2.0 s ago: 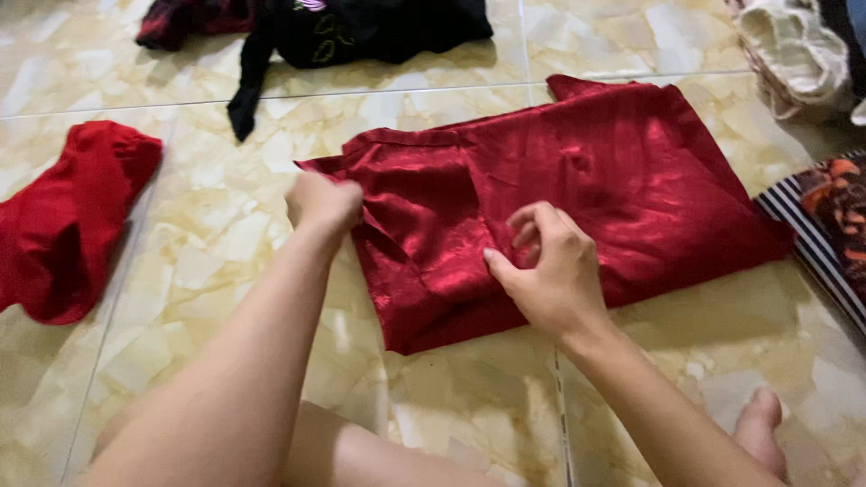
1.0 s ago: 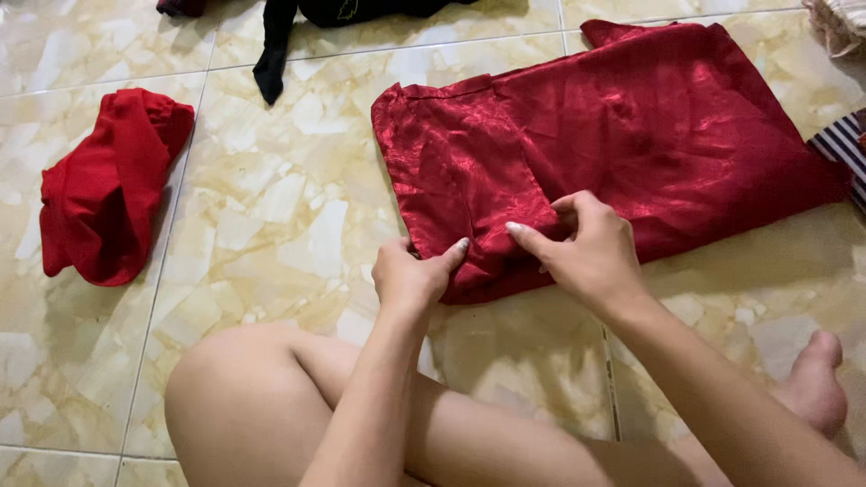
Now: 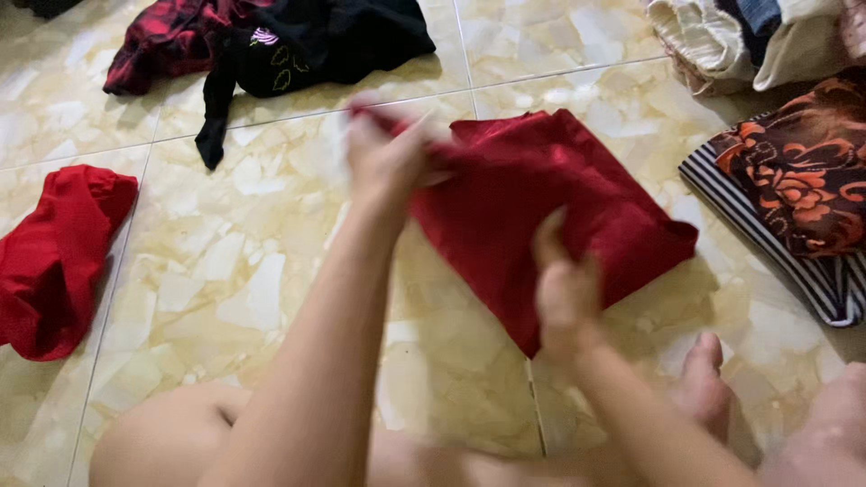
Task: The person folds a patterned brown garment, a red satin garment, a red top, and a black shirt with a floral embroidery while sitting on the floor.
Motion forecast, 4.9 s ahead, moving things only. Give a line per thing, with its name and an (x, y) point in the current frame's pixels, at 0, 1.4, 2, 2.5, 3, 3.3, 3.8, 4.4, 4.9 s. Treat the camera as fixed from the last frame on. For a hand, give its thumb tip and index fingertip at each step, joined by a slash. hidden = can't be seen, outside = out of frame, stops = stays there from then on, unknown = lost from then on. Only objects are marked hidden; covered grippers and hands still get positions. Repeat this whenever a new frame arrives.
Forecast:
dark red satin garment: (548, 203) (584, 215) (534, 288) (541, 281) (515, 272) (479, 258) (490, 271) (478, 275) (478, 272)
left hand: (426, 139)/(411, 139) (566, 310)/(539, 314) (453, 349)/(420, 331) (600, 371)/(541, 273) (418, 340)/(478, 271) (583, 268)/(600, 228) (598, 253)/(557, 203) (549, 254)/(546, 243) (552, 252)/(546, 226)
right hand: (537, 229)/(556, 244) (581, 258)/(606, 217) (576, 262)/(625, 213) (540, 211)/(542, 172) (639, 238)/(647, 218) (597, 225)/(611, 215) (590, 262)/(583, 248) (573, 231)/(591, 220) (554, 255)/(541, 231)

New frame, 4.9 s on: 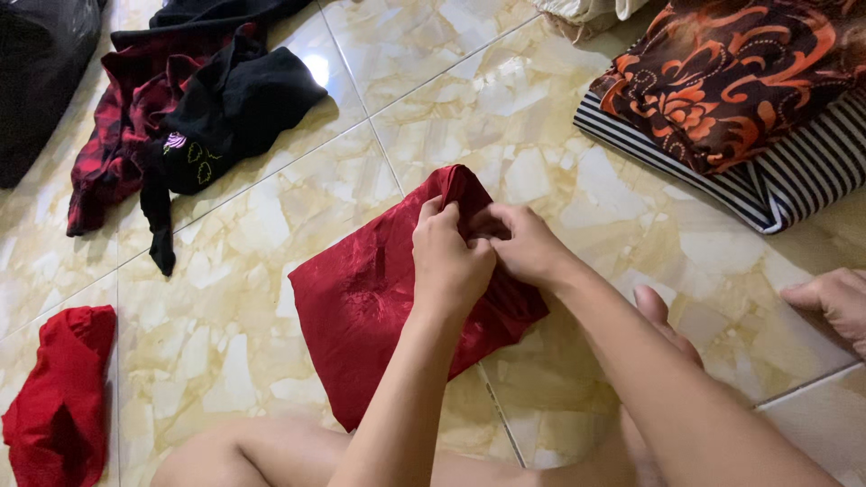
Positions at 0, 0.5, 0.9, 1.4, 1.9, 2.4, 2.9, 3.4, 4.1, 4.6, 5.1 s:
dark red satin garment: (403, 295) (421, 290) (439, 284) (426, 297) (468, 269) (468, 261) (465, 262) (470, 259) (478, 266) (467, 276) (467, 276)
left hand: (472, 250)/(465, 225) (547, 273)/(498, 219) (372, 309)/(355, 300) (341, 328)/(341, 360) (425, 348)/(424, 368) (439, 368)/(429, 367) (427, 358)/(420, 360) (401, 334)/(403, 353) (432, 320)/(376, 286) (445, 321)/(385, 290) (459, 283)/(422, 243)
right hand: (480, 252)/(462, 232) (568, 189)/(565, 197) (484, 235)/(527, 228) (497, 251)/(515, 240) (408, 247)/(429, 187) (412, 311)/(418, 255) (423, 304)/(422, 258) (428, 299)/(424, 255) (441, 268)/(449, 214) (471, 249)/(484, 196) (473, 254)/(485, 202)

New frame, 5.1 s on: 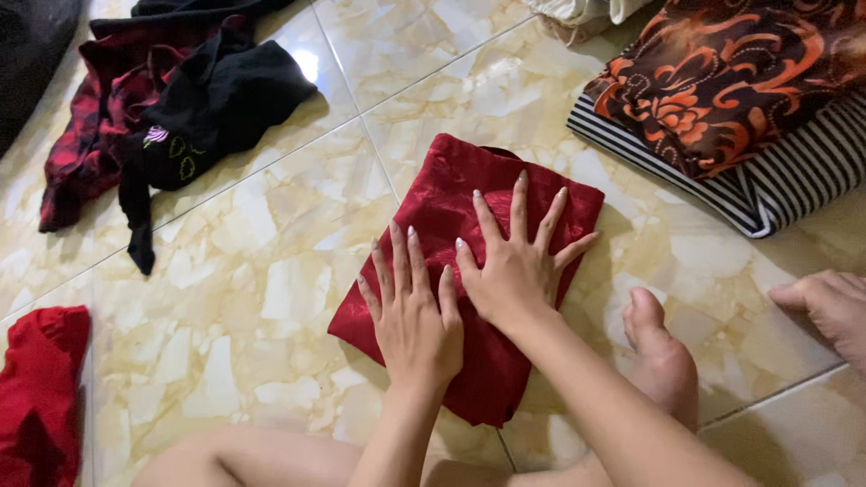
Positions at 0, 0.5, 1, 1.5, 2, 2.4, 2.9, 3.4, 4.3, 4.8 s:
dark red satin garment: (460, 271) (460, 271) (460, 271) (460, 271) (461, 285) (458, 256) (485, 243) (792, 48) (720, 72) (720, 72)
left hand: (449, 282)/(412, 241) (459, 290)/(419, 252) (461, 307)/(418, 258) (431, 308)/(365, 282) (431, 360)/(417, 379) (432, 292)/(434, 285) (461, 294)/(435, 283) (672, 124)/(664, 131) (614, 280)/(615, 281) (160, 418)/(151, 423)
right hand: (463, 253)/(476, 200) (466, 253)/(476, 201) (438, 244)/(440, 186) (453, 203)/(453, 176) (517, 273)/(583, 304) (478, 233)/(531, 268) (522, 173)/(510, 167) outside (825, 91)/outside (337, 416)/(344, 375)

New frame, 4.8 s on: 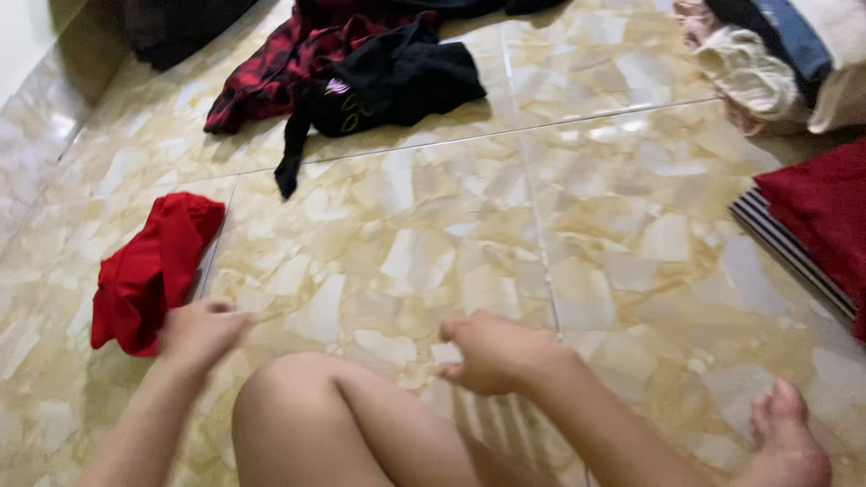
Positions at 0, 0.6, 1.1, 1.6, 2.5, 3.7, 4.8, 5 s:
bright red top: (153, 271) (153, 260) (388, 152) (596, 334) (566, 331) (698, 291) (654, 28) (605, 121)
left hand: (261, 319)/(247, 320) (222, 288)/(196, 296) (122, 27)/outside (540, 360)/(532, 345) (421, 271)/(433, 268) (488, 206)/(484, 214) outside/(277, 14) (363, 193)/(368, 196)
right hand: (442, 378)/(449, 346) (464, 315)/(477, 306) (464, 221)/(407, 286) (679, 225)/(669, 225) (647, 261)/(621, 253) (852, 294)/(841, 349) outside (854, 188)/outside

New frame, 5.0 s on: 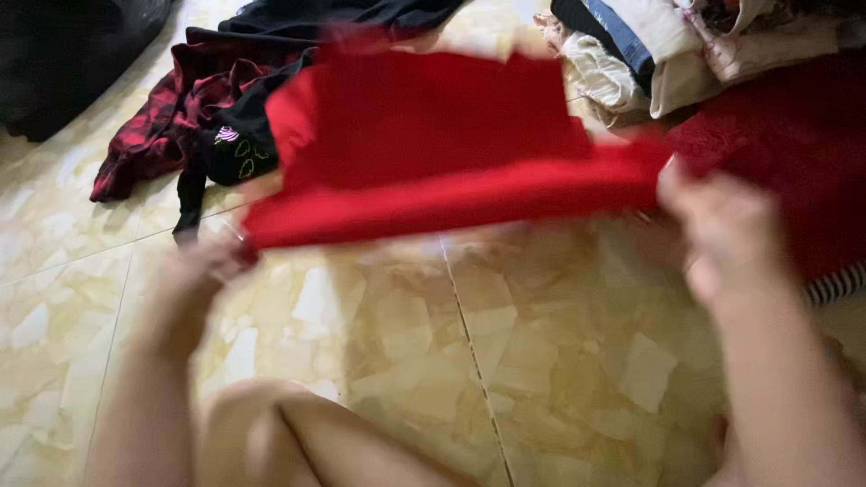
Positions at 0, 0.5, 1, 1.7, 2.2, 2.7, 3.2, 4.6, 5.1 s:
bright red top: (433, 149) (455, 234) (443, 283) (442, 233) (431, 244) (434, 254) (456, 309) (432, 262) (437, 278)
left hand: (241, 247)/(249, 248) (252, 308)/(254, 309) (205, 332)/(221, 334) (258, 305)/(230, 310) (255, 321)/(254, 320) (269, 337)/(265, 335) (152, 322)/(175, 342) (262, 339)/(239, 355) (243, 326)/(246, 342)
right hand: (667, 168)/(693, 196) (664, 219)/(641, 242) (684, 231)/(655, 252) (604, 261)/(630, 256) (611, 288)/(616, 283) (588, 307)/(602, 291) (702, 350)/(704, 354) (610, 303)/(633, 309) (652, 293)/(658, 292)

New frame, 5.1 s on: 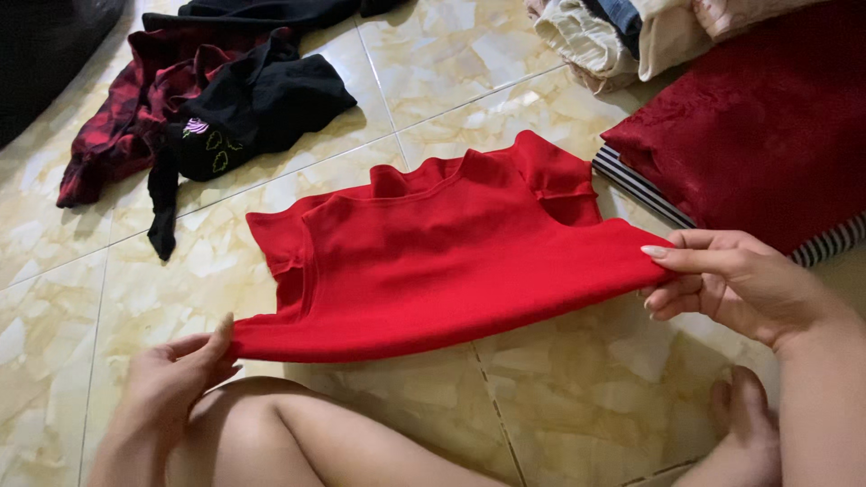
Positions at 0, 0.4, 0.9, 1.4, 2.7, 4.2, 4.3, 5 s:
bright red top: (433, 264) (429, 251) (430, 253) (427, 254) (420, 280) (419, 295) (425, 306) (414, 279)
left hand: (233, 328)/(238, 345) (213, 327)/(217, 326) (212, 325)/(203, 326) (219, 320)/(222, 318) (153, 359)/(151, 348) (116, 359)/(129, 364) (108, 334)/(116, 342) (365, 200)/(374, 208)
right hand: (655, 265)/(662, 263) (659, 242)/(636, 230) (655, 254)/(631, 244) (655, 244)/(629, 240) (665, 259)/(647, 244) (689, 229)/(673, 243) (731, 208)/(707, 229) (389, 196)/(380, 211)

